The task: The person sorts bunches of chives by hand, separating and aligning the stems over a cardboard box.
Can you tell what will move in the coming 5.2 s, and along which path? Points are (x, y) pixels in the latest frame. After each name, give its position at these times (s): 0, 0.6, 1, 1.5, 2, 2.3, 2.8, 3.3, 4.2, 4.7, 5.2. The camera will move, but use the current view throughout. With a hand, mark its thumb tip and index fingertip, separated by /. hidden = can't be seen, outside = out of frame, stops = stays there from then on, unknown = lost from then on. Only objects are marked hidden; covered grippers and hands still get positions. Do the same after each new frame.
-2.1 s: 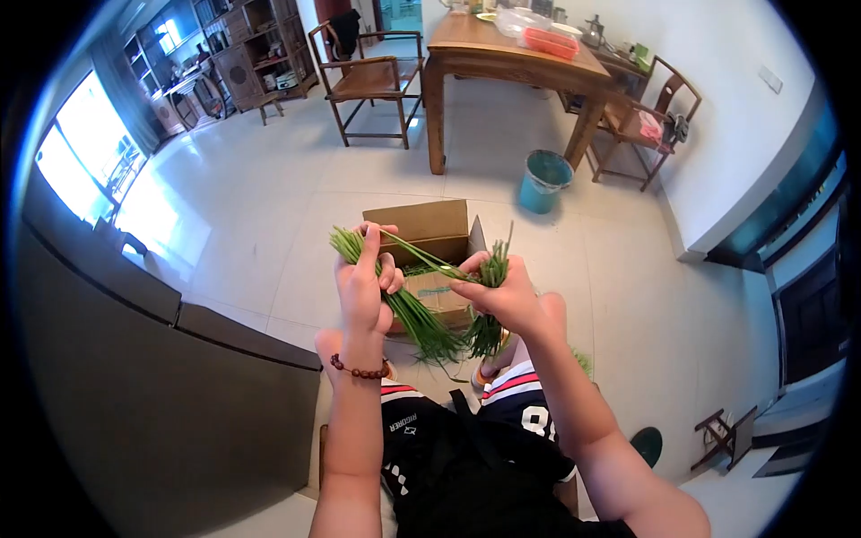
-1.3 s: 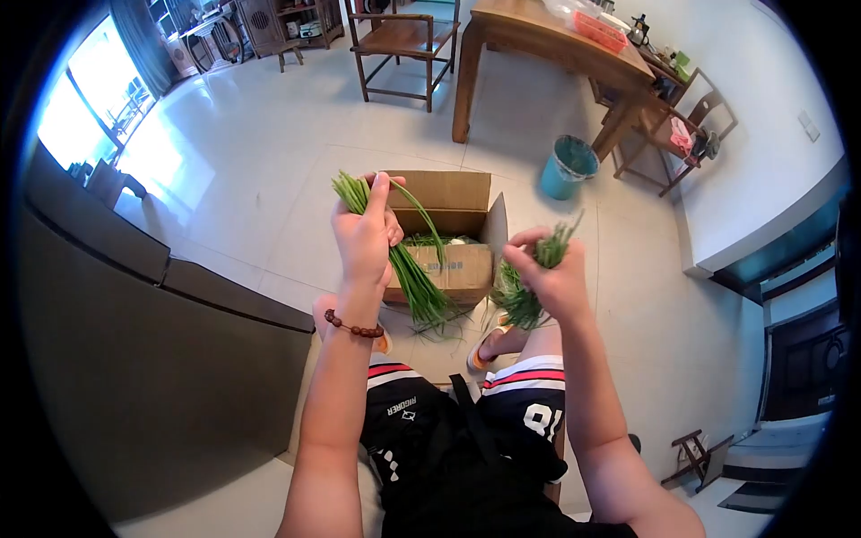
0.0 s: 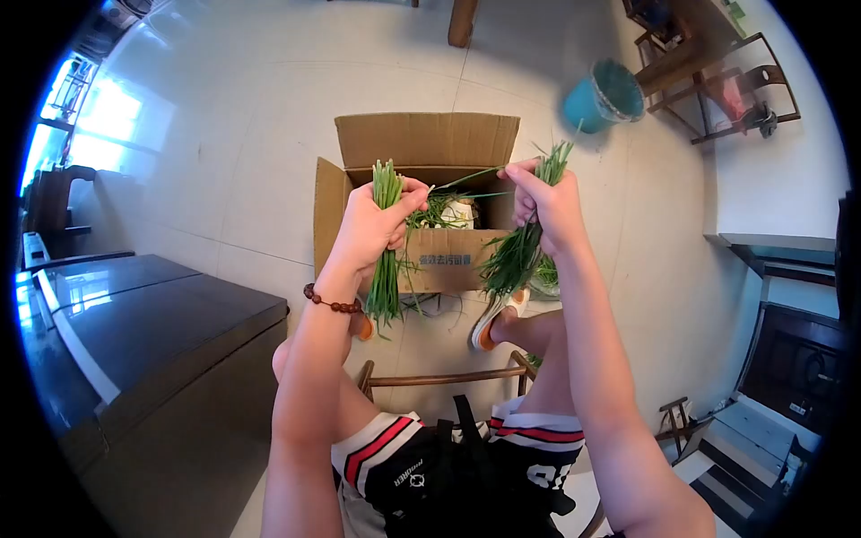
bunch of bright green chives: (386, 245) (406, 220) (420, 232) (412, 228) (381, 213) (385, 213) (403, 216) (407, 205) (384, 203) (383, 204) (342, 201)
bunch of dark green chives: (530, 226) (491, 200) (498, 232) (481, 224) (490, 222) (488, 218) (464, 219) (463, 213) (464, 210) (472, 201) (498, 199)
left hand: (421, 194)/(421, 195) (425, 163)/(432, 162) (425, 164)/(431, 177) (402, 155)/(409, 171) (368, 147)/(373, 167) (386, 154)/(389, 176) (442, 189)/(442, 185) (445, 181)/(441, 180) (376, 141)/(384, 144) (384, 141)/(387, 148) (309, 135)/(318, 142)
right hand: (512, 168)/(508, 178) (456, 173)/(458, 182) (471, 190)/(467, 195) (441, 224)/(444, 221) (456, 203)/(453, 201) (457, 191)/(457, 198) (435, 206)/(430, 193) (430, 201)/(433, 191) (428, 192)/(435, 196) (440, 173)/(447, 186) (477, 155)/(480, 168)

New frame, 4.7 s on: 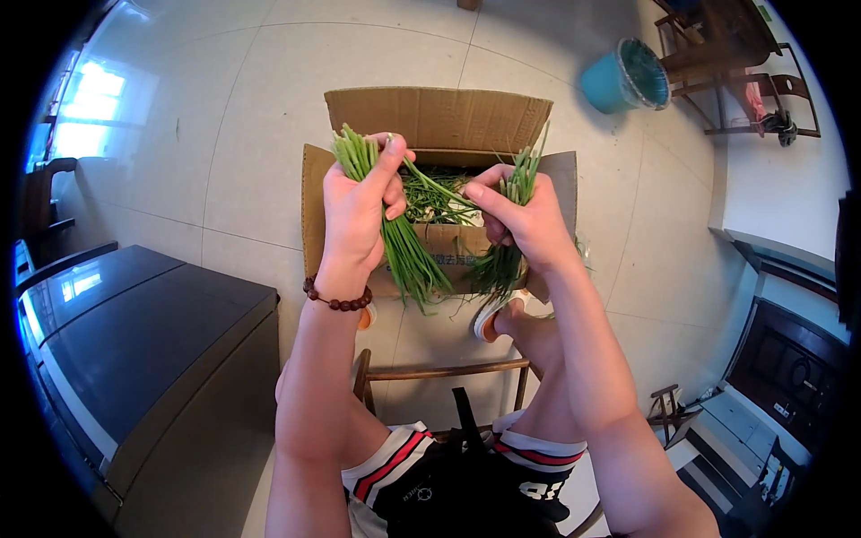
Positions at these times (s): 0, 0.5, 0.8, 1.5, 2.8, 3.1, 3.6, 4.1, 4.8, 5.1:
bunch of bright green chives: (391, 226) (334, 218) (362, 227) (415, 238) (422, 242) (436, 243) (441, 241) (403, 219) (431, 221) (432, 218)
bunch of dark green chives: (510, 226) (540, 221) (527, 217) (502, 222) (511, 220) (507, 218) (515, 221) (510, 235) stops
left hand: (392, 138)/(396, 145) (285, 128)/(299, 137) (388, 153)/(385, 159) (456, 181)/(457, 185) (457, 173)/(451, 192) (464, 172)/(457, 186) (464, 167)/(458, 196) (345, 130)/(365, 162) (478, 181)/(466, 188) (481, 190)/(476, 182)
right hand: (469, 186)/(476, 201) (517, 161)/(517, 176) (494, 171)/(495, 182) (459, 196)/(468, 208) (472, 190)/(474, 196) (462, 193)/(467, 202) (477, 183)/(476, 190) (461, 217)/(467, 215) (463, 208)/(469, 213) (460, 209)/(462, 211)

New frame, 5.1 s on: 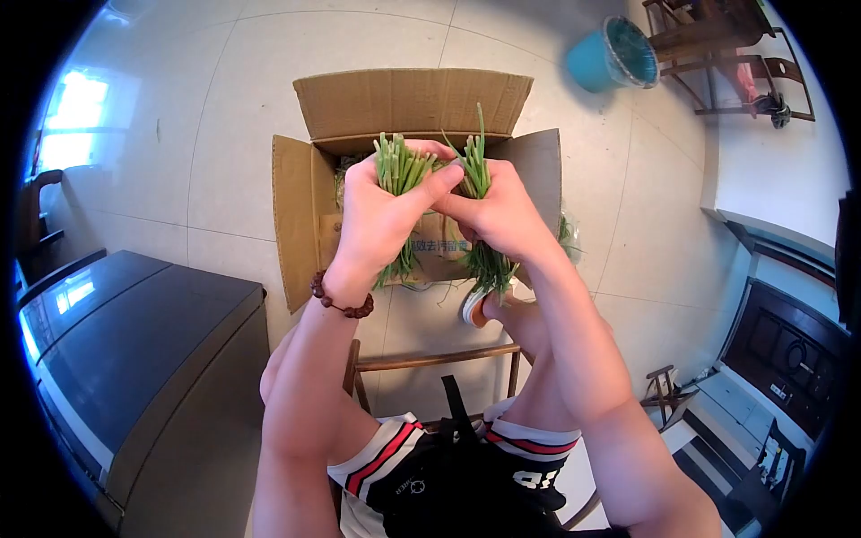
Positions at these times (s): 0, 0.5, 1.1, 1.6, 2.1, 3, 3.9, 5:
bunch of bright green chives: (398, 204) (385, 197) (376, 200) (316, 202) (383, 205) (386, 214) (347, 210) (376, 206)
bunch of dark green chives: (483, 215) (485, 223) (481, 223) (534, 201) (486, 205) (466, 219) (481, 220) (475, 219)
left hand: (450, 173)/(445, 164) (428, 147)/(423, 144) (408, 143)/(407, 145) (305, 120)/(315, 126) (426, 152)/(420, 155) (396, 132)/(401, 151) (281, 117)/(299, 135) (417, 148)/(415, 155)
right hand: (429, 194)/(433, 195) (424, 216)/(435, 213) (420, 218)/(437, 216) (498, 150)/(500, 154) (436, 174)/(438, 184) (413, 205)/(418, 215) (428, 204)/(432, 207) (421, 206)/(435, 210)

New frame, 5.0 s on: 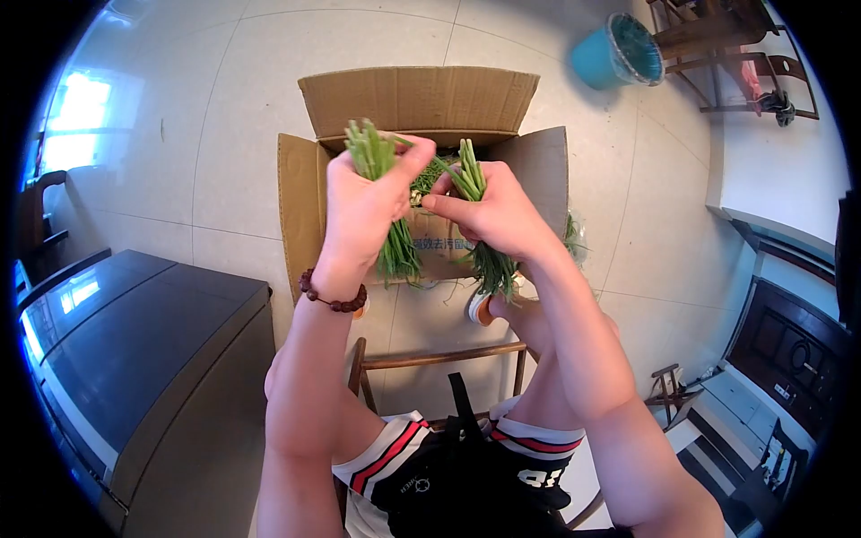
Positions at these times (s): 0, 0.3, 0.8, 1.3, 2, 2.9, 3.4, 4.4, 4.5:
bunch of bright green chives: (383, 204) (330, 199) (398, 200) (438, 219) (335, 203) (379, 197) (402, 214) (342, 201) (327, 202)
bunch of dark green chives: (483, 218) (489, 215) (496, 211) (492, 216) (544, 200) (505, 204) (499, 206) (492, 232) (504, 230)
left hand: (425, 147)/(422, 153) (304, 113)/(304, 122) (448, 186)/(442, 172) (474, 204)/(474, 188) (323, 125)/(333, 126) (425, 157)/(416, 161) (439, 153)/(438, 164) (264, 121)/(280, 139) (243, 129)/(258, 144)
right hand: (429, 205)/(442, 208) (436, 196)/(450, 197) (457, 159)/(468, 185) (456, 156)/(468, 184) (529, 124)/(530, 154) (457, 184)/(464, 189) (453, 175)/(457, 184) (437, 228)/(444, 229) (453, 225)/(458, 228)

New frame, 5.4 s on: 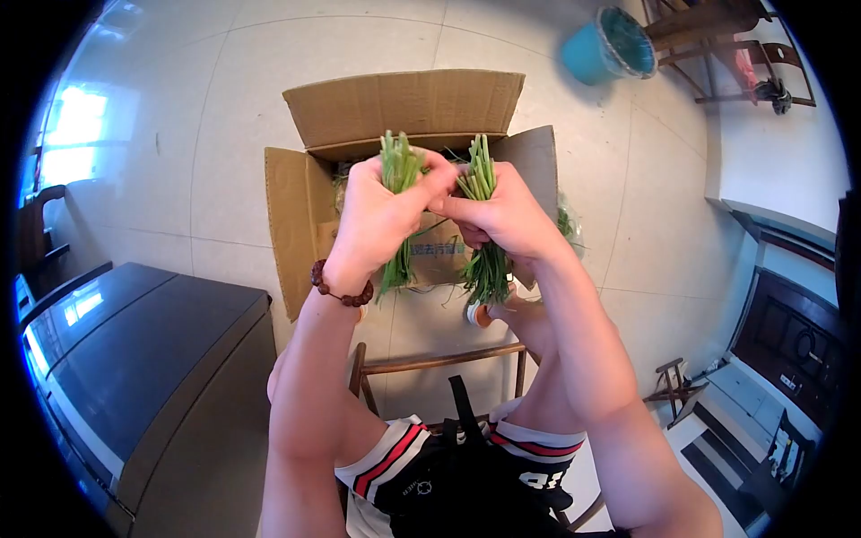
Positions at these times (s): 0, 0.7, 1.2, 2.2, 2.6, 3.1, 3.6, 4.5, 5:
bunch of bright green chives: (397, 211) (304, 220) (376, 212) (390, 219) (333, 203) (333, 211) (389, 206) (338, 198) (317, 204)
bunch of dark green chives: (484, 218) (525, 210) (478, 214) (479, 215) (471, 227) (488, 220) (471, 214) (468, 217) (481, 216)
left hand: (447, 166)/(445, 170) (300, 141)/(311, 138) (422, 165)/(420, 168) (422, 153)/(429, 172) (263, 129)/(280, 145) (281, 126)/(294, 148) (444, 188)/(437, 171) (354, 133)/(356, 135) (292, 127)/(297, 132)
right hand: (434, 199)/(443, 205) (484, 174)/(489, 179) (431, 188)/(441, 197) (432, 189)/(436, 196) (418, 221)/(424, 225) (439, 205)/(444, 210) (419, 199)/(428, 207) (412, 209)/(423, 211) (429, 195)/(442, 205)

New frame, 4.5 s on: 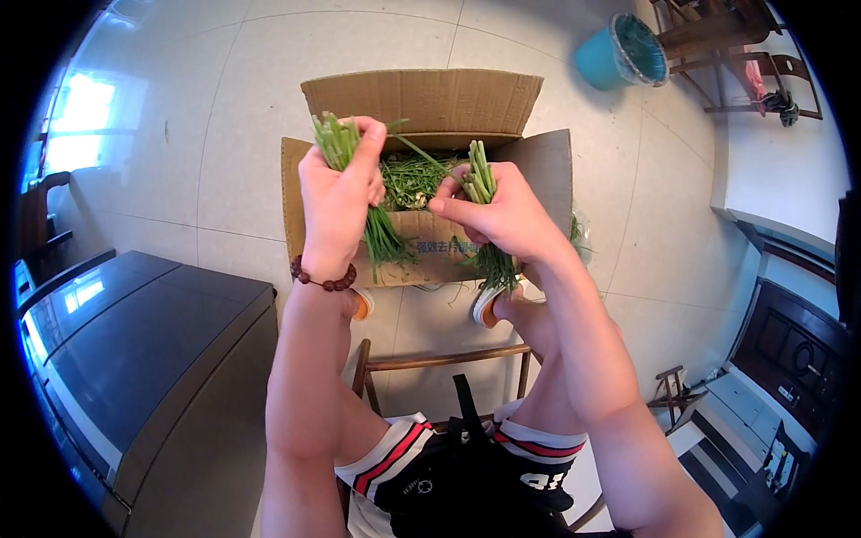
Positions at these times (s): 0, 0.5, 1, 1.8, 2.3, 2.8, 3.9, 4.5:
bunch of bright green chives: (359, 191) (336, 196) (371, 207) (416, 203) (425, 208) (406, 200) (353, 201) (351, 204)
bunch of dark green chives: (488, 215) (502, 215) (509, 211) (497, 221) (501, 219) (497, 220) (490, 221) (512, 217)
left hand: (378, 126)/(380, 129) (314, 117)/(318, 122) (392, 139)/(395, 139) (472, 183)/(468, 169) (470, 175)/(475, 154) (439, 143)/(440, 144) (372, 130)/(378, 143) (376, 131)/(376, 129)
right hand: (433, 205)/(444, 208) (451, 192)/(463, 203) (464, 177)/(473, 189) (513, 118)/(456, 168) (495, 129)/(447, 161) (470, 154)/(449, 186) (446, 177)/(444, 201) (478, 163)/(473, 190)

